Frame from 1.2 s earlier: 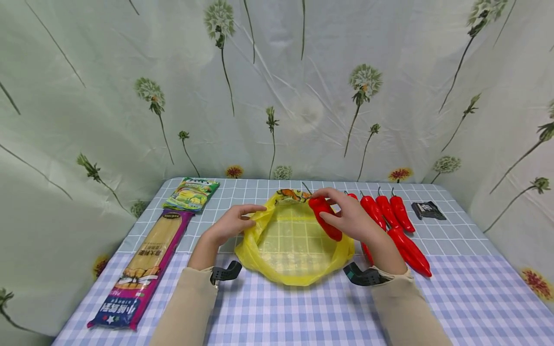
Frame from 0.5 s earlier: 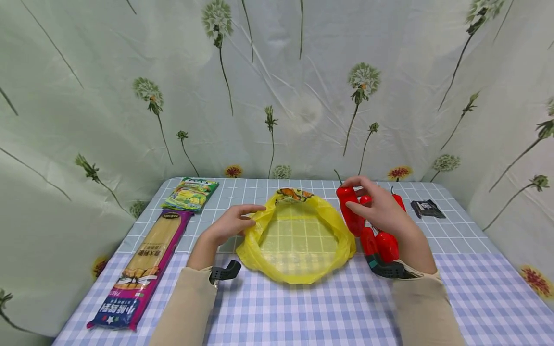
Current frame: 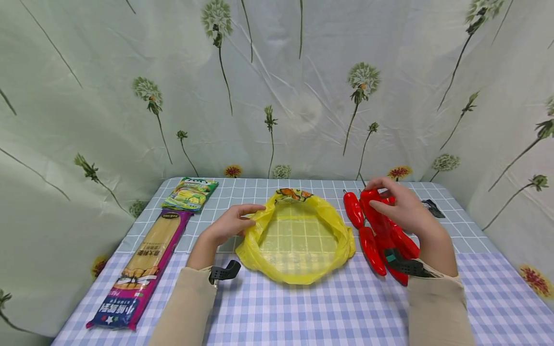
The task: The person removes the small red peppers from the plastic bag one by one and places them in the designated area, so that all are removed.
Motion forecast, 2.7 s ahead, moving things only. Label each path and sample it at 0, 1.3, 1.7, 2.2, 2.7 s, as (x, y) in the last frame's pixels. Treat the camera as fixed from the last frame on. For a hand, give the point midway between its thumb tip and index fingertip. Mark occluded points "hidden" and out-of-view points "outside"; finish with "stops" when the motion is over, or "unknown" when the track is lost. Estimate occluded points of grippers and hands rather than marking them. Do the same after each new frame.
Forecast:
red chili pepper: (375, 212) (414, 224) (423, 234) (428, 241) (429, 243)
right hand: (367, 197) (403, 208) (410, 216) (412, 225) (410, 228)

